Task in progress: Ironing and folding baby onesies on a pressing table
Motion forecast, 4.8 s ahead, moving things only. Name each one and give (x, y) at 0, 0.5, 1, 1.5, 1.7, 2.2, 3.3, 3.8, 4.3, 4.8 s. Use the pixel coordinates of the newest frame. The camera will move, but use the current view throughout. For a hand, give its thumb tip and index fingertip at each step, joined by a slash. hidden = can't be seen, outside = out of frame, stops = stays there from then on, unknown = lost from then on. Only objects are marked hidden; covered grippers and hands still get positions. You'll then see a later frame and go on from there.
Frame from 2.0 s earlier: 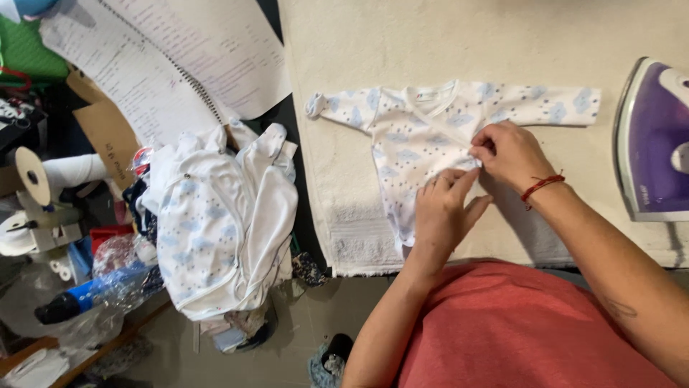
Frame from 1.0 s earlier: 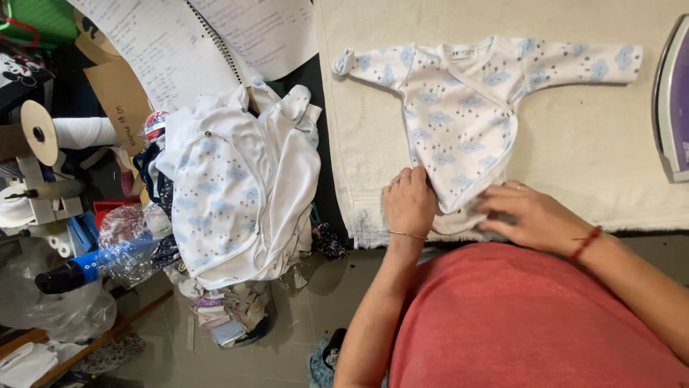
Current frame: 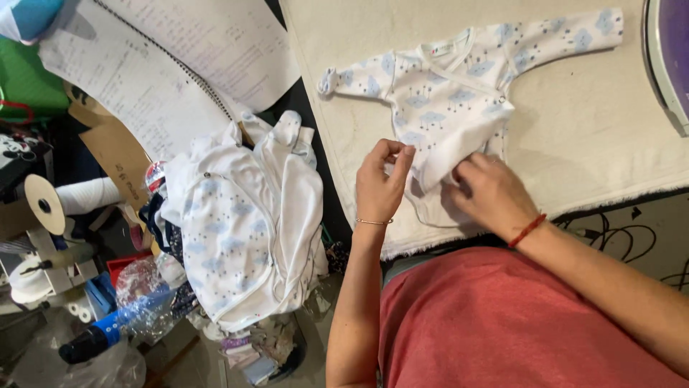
left hand: (417, 153)/(408, 151) (434, 128)/(439, 116) (443, 192)/(441, 160) (441, 211)/(440, 212) (448, 209)/(434, 185) (450, 220)/(442, 217) (446, 211)/(434, 208) (446, 211)/(431, 207) (441, 213)/(435, 207) (427, 206)/(423, 204)
right hand: (451, 195)/(457, 182) (452, 218)/(442, 212) (506, 168)/(496, 177) (471, 220)/(465, 214) (479, 187)/(471, 179) (465, 219)/(464, 214) (475, 205)/(469, 200) (478, 206)/(469, 200) (476, 207)/(469, 201) (486, 201)/(475, 197)

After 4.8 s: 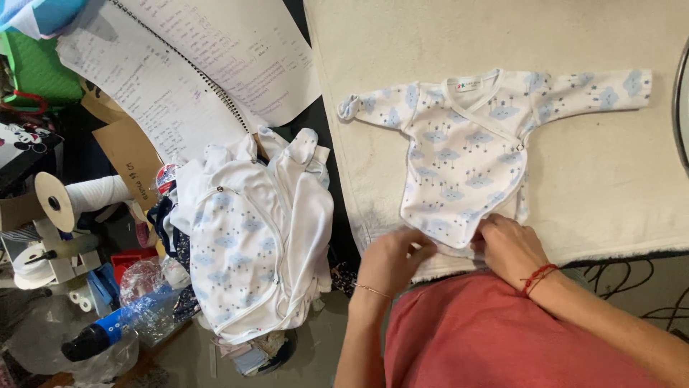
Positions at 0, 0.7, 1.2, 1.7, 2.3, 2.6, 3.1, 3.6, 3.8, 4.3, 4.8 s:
white baby onesie with blue clouds: (466, 154) (464, 154) (469, 147) (469, 156) (466, 161) (466, 163) (514, 59) (495, 123) (498, 113) stops
left hand: (435, 247)/(430, 244) (347, 104)/(341, 93) (343, 104)/(340, 98) (332, 96)/(333, 113) (320, 101)/(318, 121) (310, 96)/(306, 127) (261, 201)/(241, 210) (396, 253)/(383, 254) (386, 233)/(384, 237) (452, 238)/(437, 205) (363, 274)/(336, 256)
right hand: (492, 242)/(481, 235) (488, 240)/(479, 230) (484, 235)/(474, 222) (495, 226)/(504, 225) (570, 100)/(594, 87) (603, 98)/(615, 74) unknown

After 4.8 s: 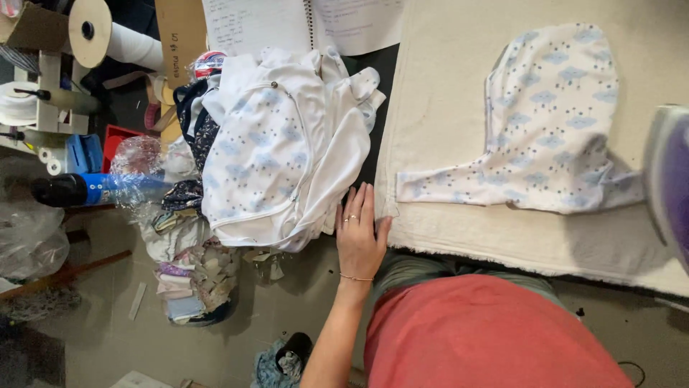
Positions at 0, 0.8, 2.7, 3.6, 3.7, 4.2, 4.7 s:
white baby onesie with blue clouds: (551, 124) (551, 124) (577, 117) (564, 112) (558, 115) (583, 94) (583, 94)
purple and white steam iron: (670, 183) (417, 178) outside outside stops
left hand: (389, 215)/(370, 188) (333, 202)/(337, 205) (611, 183)/(577, 170) (522, 158)/(538, 161) (508, 164)/(522, 167) (576, 181)/(600, 159) (533, 179)/(565, 169)
right hand: (586, 216)/(575, 162) (418, 199)/(396, 170) outside (600, 197)/(614, 198) (575, 214)/(593, 195) (583, 194)/(580, 177) (638, 182)/(620, 161)

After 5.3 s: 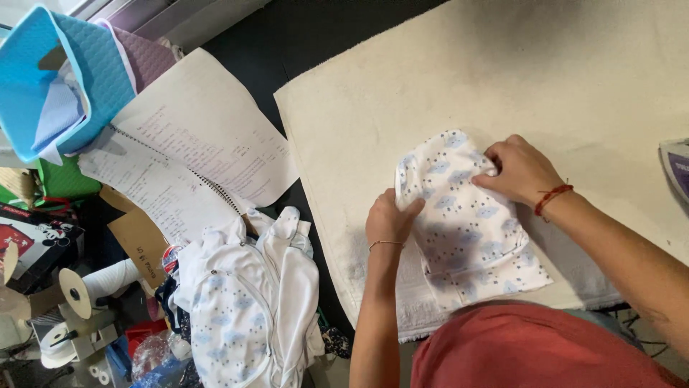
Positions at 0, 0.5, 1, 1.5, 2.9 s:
white baby onesie with blue clouds: (465, 221) (467, 231) (474, 241) (469, 243) (467, 230)
left hand: (421, 202)/(404, 205) (401, 201)/(412, 201) (397, 221)/(417, 213) (389, 234)/(397, 231) (424, 259)/(437, 250)
right hand: (470, 181)/(488, 164) (489, 183)/(476, 172) (499, 189)/(472, 191) (496, 196)/(502, 194) (531, 261)/(513, 251)

